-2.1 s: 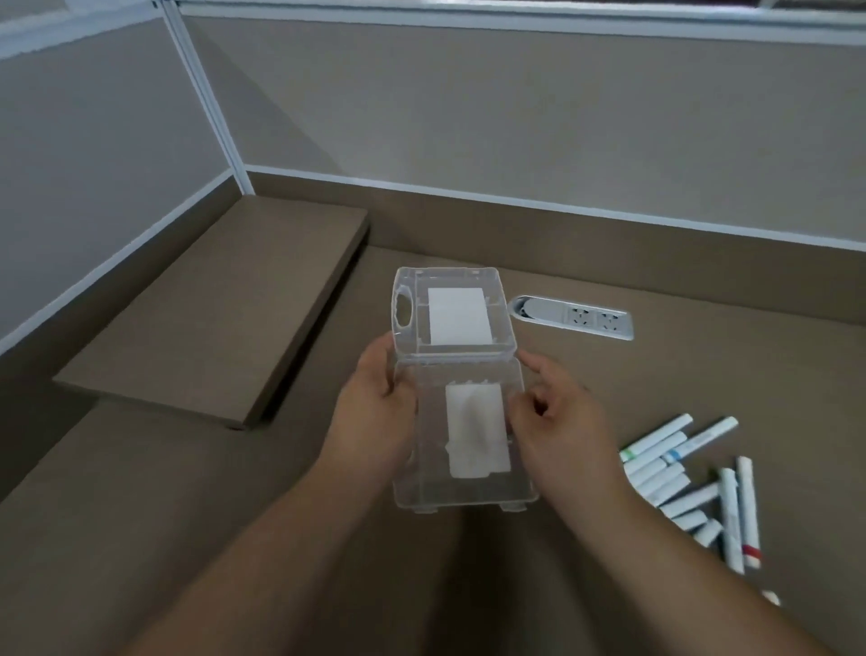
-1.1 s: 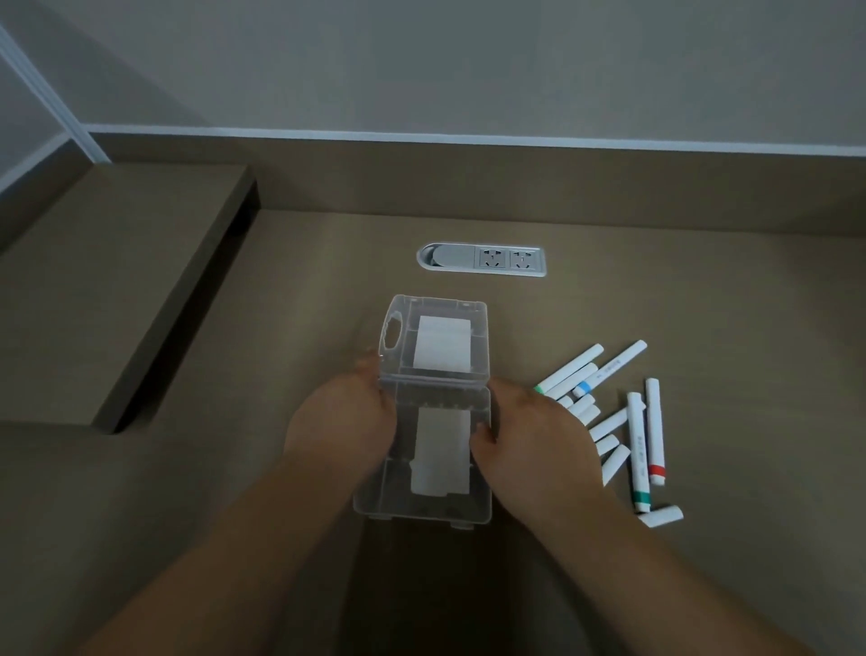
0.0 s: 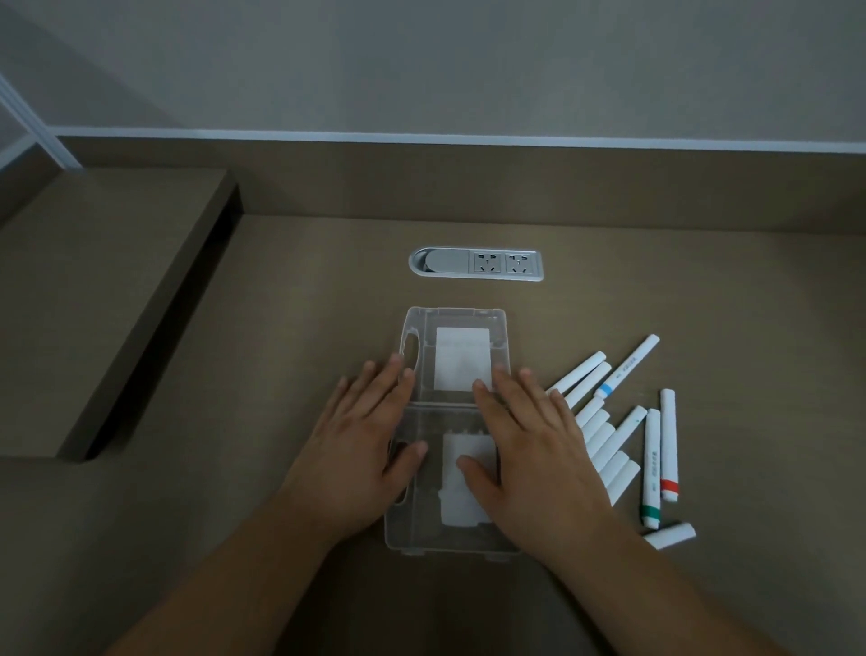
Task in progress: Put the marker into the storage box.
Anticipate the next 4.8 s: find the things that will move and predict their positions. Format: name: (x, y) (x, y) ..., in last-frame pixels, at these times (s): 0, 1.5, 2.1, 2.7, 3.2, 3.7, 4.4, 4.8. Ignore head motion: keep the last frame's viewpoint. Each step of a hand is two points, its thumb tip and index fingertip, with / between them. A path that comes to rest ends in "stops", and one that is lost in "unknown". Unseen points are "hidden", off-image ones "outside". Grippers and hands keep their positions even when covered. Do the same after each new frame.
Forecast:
white marker with light blue band: (628, 367) (613, 354) (497, 352) stops
white marker with yellow band: (586, 385) (586, 385) (586, 385) (586, 385) (586, 385) (564, 377) (479, 342) (480, 346)
right hand: (459, 453)/(478, 380) (601, 348)/(610, 325) (493, 345)/(504, 341) (498, 345)/(507, 352) (552, 355)/(564, 363) (575, 360)/(578, 366) (480, 344)/(490, 340) (480, 356)/(490, 352)

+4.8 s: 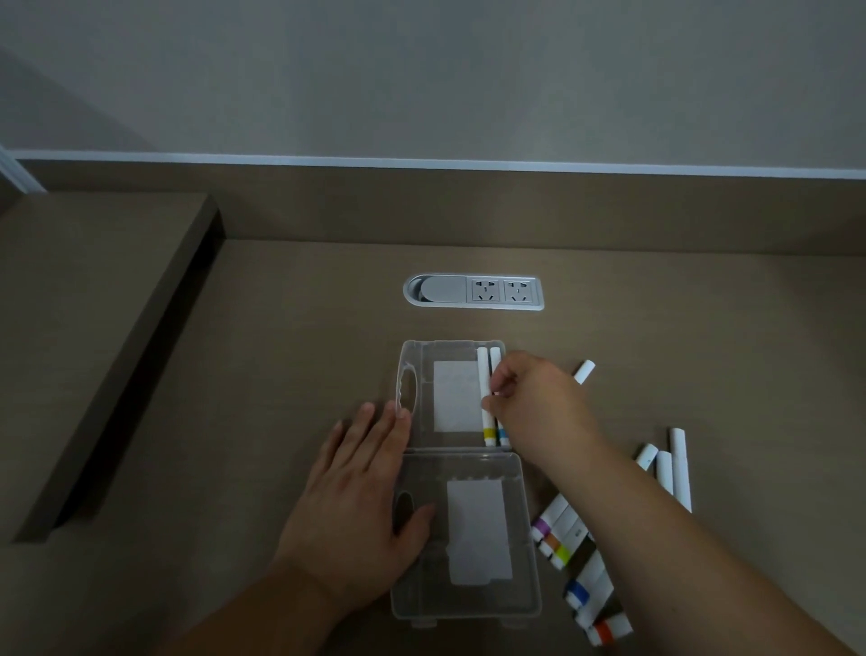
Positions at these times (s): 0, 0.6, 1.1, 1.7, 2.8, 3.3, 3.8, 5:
white marker with light green band: (580, 375) (562, 398) (482, 390) (472, 395) (478, 434) stops
white marker with red band: (681, 471) (681, 471) (681, 471) (681, 471) (681, 471) (717, 518) (485, 419) (461, 411)
white marker with dark green band: (664, 473) (664, 473) (664, 473) (664, 473) (664, 473) (664, 473) (664, 473) (659, 521)
right hand: (482, 395)/(493, 392) (546, 388)/(568, 398) (478, 388)/(485, 383) (467, 389)/(476, 389) (652, 451)/(670, 466) (678, 487)/(682, 496) (477, 398)/(476, 404) (650, 492)/(676, 520)

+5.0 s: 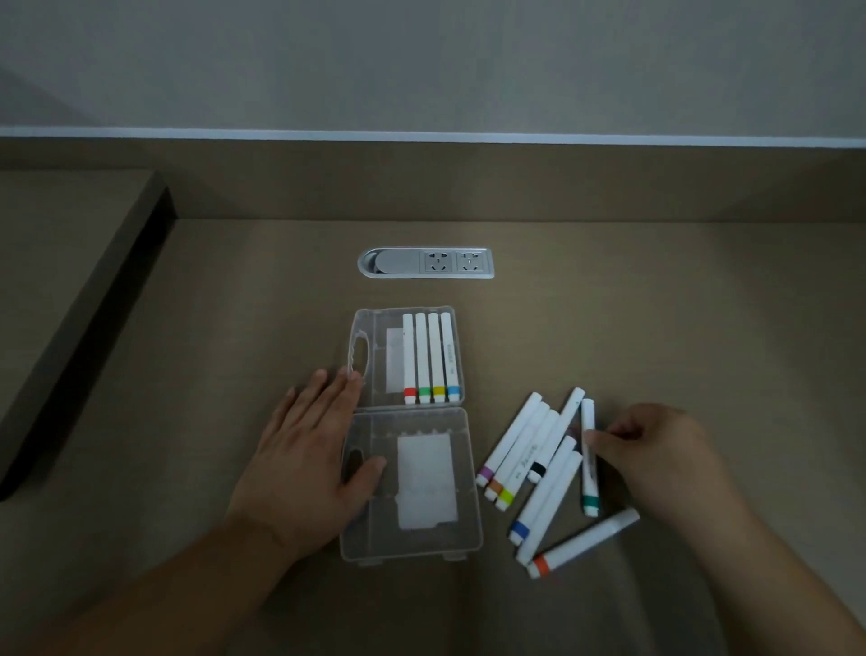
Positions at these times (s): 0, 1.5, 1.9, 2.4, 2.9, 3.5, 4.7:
white marker with dark green band: (589, 457) (393, 358) stops
white marker with black band: (556, 434) (556, 434) (556, 434) (561, 435) (383, 352) (373, 357) (379, 359)
left hand: (382, 453)/(353, 364) (379, 452)/(353, 363) (379, 450)/(350, 361) (381, 454)/(351, 366) (380, 452)/(352, 363) (379, 452)/(353, 363) (363, 444)/(354, 370)
right hand: (583, 434)/(605, 456) (405, 349)/(413, 342) (536, 362)/(551, 385) (561, 397)/(579, 428) (398, 318)/(415, 340) (374, 350)/(392, 347) (527, 435)/(557, 461)

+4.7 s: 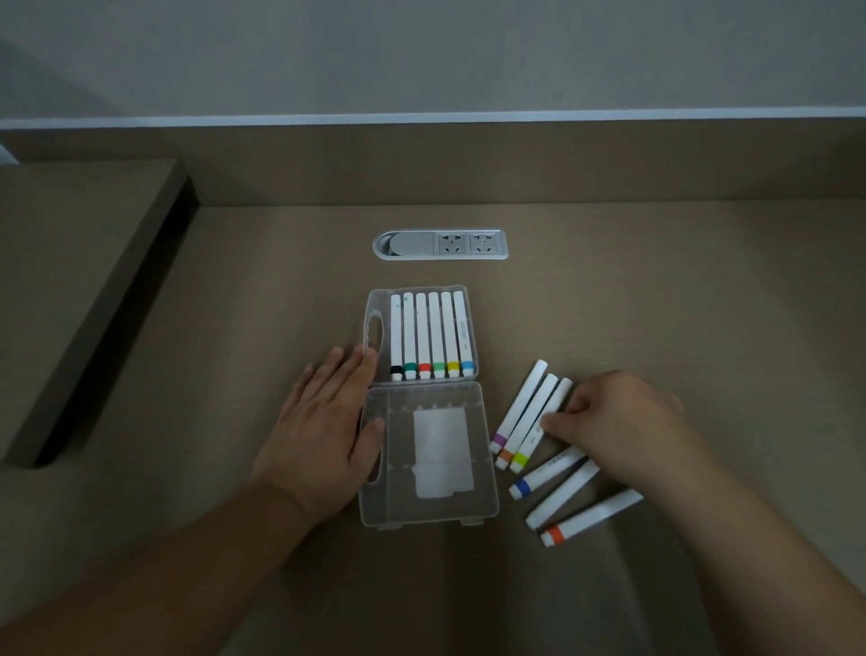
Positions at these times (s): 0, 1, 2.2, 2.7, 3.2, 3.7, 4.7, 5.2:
white marker with lime band: (541, 425) (475, 436) (481, 441) stops
white marker with brown band: (528, 421) (528, 421) (519, 423) (467, 441) stops
white marker with purple band: (518, 406) (518, 406) (518, 406) (518, 406) (518, 406) (492, 398) (433, 449) (443, 461)
right hand: (541, 408)/(571, 434) (470, 410)/(496, 436) (513, 397)/(532, 425) (457, 415)/(476, 435) (452, 429)/(477, 433) (495, 380)/(511, 407) (443, 428)/(465, 444) (475, 414)/(491, 434)

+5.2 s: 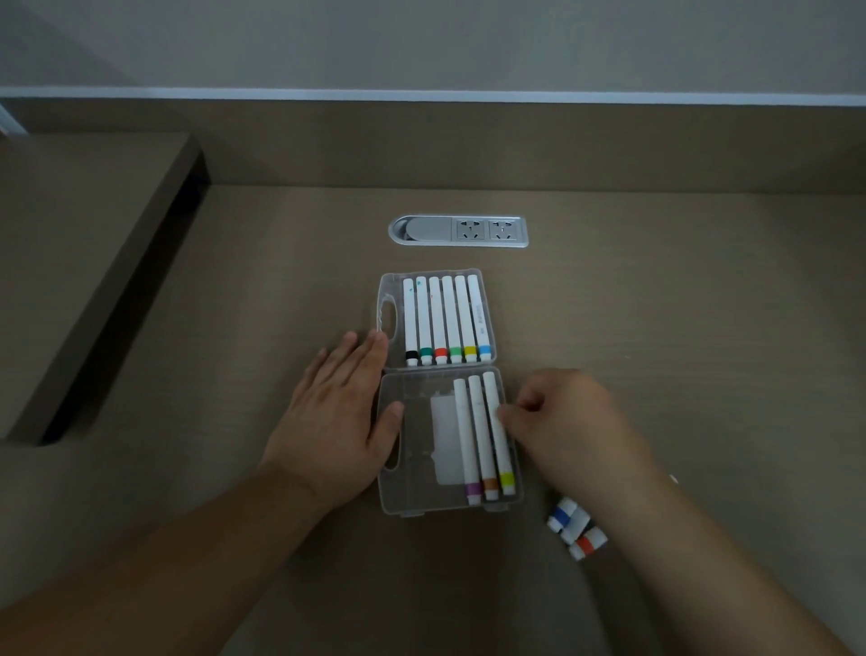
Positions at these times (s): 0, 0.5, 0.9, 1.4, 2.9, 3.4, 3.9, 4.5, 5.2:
plain white marker: (576, 525) (597, 485) (574, 467) (561, 440) (451, 449) stops
white marker with dark blue band: (562, 515) (562, 515) (562, 515) (562, 515) (545, 453) (448, 430) (434, 443) (433, 445) (435, 456)
white marker with orange band: (589, 544) (589, 544) (589, 544) (589, 544) (589, 544) (589, 544) (589, 544) (589, 544) (625, 530)
right hand: (494, 406)/(511, 427) (590, 425)/(629, 471) (562, 415)/(587, 451) (553, 409)/(569, 437) (524, 429)/(551, 458) (435, 407)/(454, 423) (420, 412)/(446, 417) (422, 418)/(456, 394) (610, 484)/(677, 520)

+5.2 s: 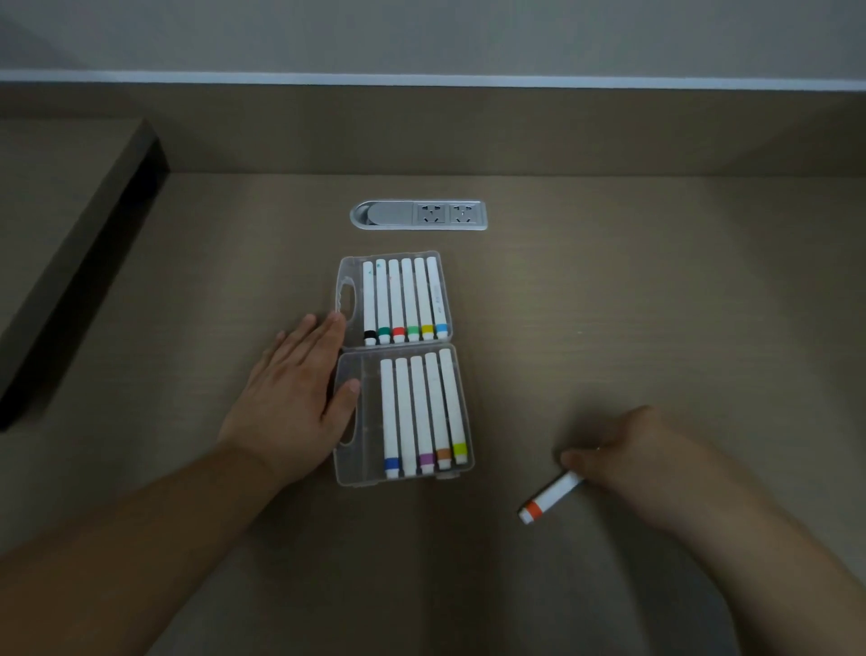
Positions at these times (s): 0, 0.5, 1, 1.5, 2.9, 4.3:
clear plastic storage box: (399, 358) (399, 358) (399, 358) (399, 358) (413, 438) (435, 419)
white marker with lime band: (453, 406) (453, 406) hidden hidden (482, 486) (502, 399)
white marker with brown band: (437, 411) (437, 411) (437, 411) hidden (441, 514) (474, 425)
white marker with purple band: (421, 414) (421, 414) (421, 414) (421, 414) (421, 512) (452, 422)
plain white marker: (406, 417) (406, 417) (406, 417) (406, 417) (414, 493) (438, 404)
white marker with dark blue band: (390, 418) (390, 418) (390, 418) (390, 418) (388, 497) (414, 407)
white marker with orange band: (563, 487) (480, 433) (377, 406) (368, 414) (364, 499) (390, 412)
left hand: (356, 378)/(338, 310) (358, 375)/(339, 308) (354, 377)/(338, 309) (354, 374)/(338, 308) (354, 475)/(372, 414) (413, 395)/(392, 356)
right hand: (557, 450)/(617, 479) (475, 406)/(499, 435) (368, 381)/(394, 393) (365, 399)/(393, 392) (464, 482)/(443, 438) (472, 433)/(480, 376)

